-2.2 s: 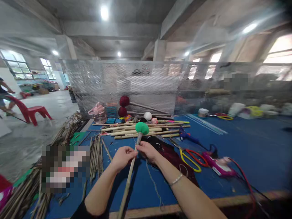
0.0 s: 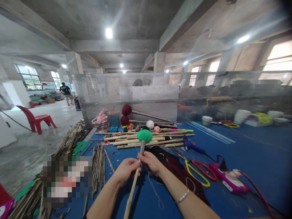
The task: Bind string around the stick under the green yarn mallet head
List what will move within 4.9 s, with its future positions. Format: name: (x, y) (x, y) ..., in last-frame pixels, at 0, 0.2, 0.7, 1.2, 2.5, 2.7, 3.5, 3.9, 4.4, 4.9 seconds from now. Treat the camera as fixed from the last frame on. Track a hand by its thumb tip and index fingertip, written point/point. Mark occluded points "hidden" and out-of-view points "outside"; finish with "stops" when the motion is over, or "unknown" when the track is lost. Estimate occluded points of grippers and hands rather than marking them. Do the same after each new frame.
bamboo mallet with green yarn head: (136, 176) (137, 177) (138, 177) (137, 179) (137, 176) (137, 175) (135, 186) (132, 183) (133, 181) (130, 185)
long grey string: (153, 188) (154, 189) (154, 189) (154, 189) (151, 184) (151, 181) (153, 189) (151, 187) (152, 182) (152, 182)
left hand: (141, 161)/(139, 167) (143, 163)/(139, 168) (143, 162)/(140, 168) (142, 163)/(137, 168) (142, 161)/(141, 167) (142, 162)/(140, 169) (144, 169)/(139, 175) (140, 163)/(144, 168) (142, 164)/(142, 168) (142, 165)/(139, 168)

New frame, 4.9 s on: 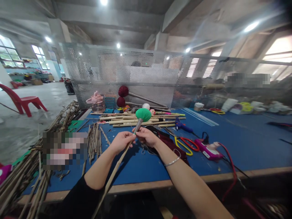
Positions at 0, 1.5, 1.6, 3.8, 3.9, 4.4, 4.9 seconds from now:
bamboo mallet with green yarn head: (125, 152) (130, 152) (130, 153) (121, 160) (125, 159) (114, 159) (112, 162)
long grey string: (145, 150) (149, 150) (149, 151) (153, 164) (146, 160) (192, 191) (167, 211)
left hand: (137, 136)/(134, 139) (137, 137)/(137, 139) (137, 137)/(135, 139) (133, 140)/(135, 142) (136, 143)/(137, 146) (124, 135)/(125, 138) (121, 138)/(123, 140)
right hand: (136, 133)/(134, 131) (136, 132)/(134, 132) (135, 133)/(135, 134) outside/(164, 199) (150, 157)/(146, 144) unknown

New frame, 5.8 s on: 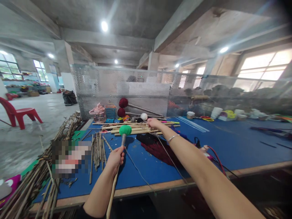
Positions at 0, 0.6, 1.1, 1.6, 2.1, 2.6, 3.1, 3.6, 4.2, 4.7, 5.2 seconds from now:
bamboo mallet with green yarn head: (119, 165) (118, 166) (118, 167) (117, 170) (117, 169) (126, 172) (126, 170) (130, 175) (132, 178) (133, 176) (130, 175)
long grey string: (157, 195) (172, 206) (161, 203) (155, 199) outside outside (159, 213) outside outside outside (160, 217)
left hand: (125, 145)/(125, 148) (124, 145)/(125, 148) (124, 145)/(125, 148) (125, 145)/(125, 149) (125, 145)/(126, 148) (134, 150)/(135, 154) (137, 152)/(136, 151) (138, 155)/(136, 154) (141, 157)/(136, 159) (140, 156)/(137, 156) (138, 154)/(138, 155)
right hand: (145, 121)/(146, 123) (146, 92)/(146, 88) (179, 183)/(172, 182) (175, 208)/(177, 201) outside (158, 171)/(154, 160) (135, 150)/(135, 151) (137, 152)/(137, 151) (139, 152)/(140, 154) (135, 149)/(138, 152) (137, 149)/(137, 152)

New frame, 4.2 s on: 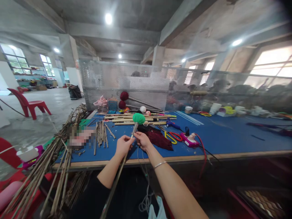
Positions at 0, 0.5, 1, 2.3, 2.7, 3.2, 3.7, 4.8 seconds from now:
long grey string: (147, 181) (146, 180) (146, 179) (145, 177) (145, 177) (145, 177) (143, 175) (142, 175)

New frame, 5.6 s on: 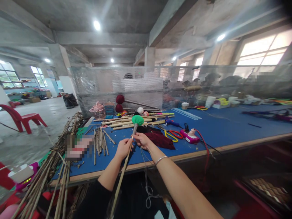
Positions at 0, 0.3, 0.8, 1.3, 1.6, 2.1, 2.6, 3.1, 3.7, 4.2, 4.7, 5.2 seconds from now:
long grey string: (146, 178) (147, 178) (147, 176) (147, 174) (147, 174) (145, 166) (145, 165) (145, 161) stops
left hand: (133, 139)/(134, 142) (134, 140)/(132, 142) (135, 140)/(132, 138) (134, 139)/(129, 133) (134, 139)/(123, 132) (134, 139)/(126, 133) (135, 141)/(128, 134) stops

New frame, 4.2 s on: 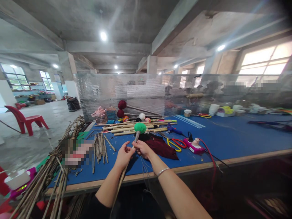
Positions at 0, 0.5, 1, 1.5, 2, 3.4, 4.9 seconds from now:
left hand: (136, 148)/(130, 142) (135, 148)/(131, 143) (134, 146)/(130, 142) (133, 146)/(126, 141) (134, 146)/(128, 142) (133, 146)/(133, 149) (134, 148)/(132, 148)

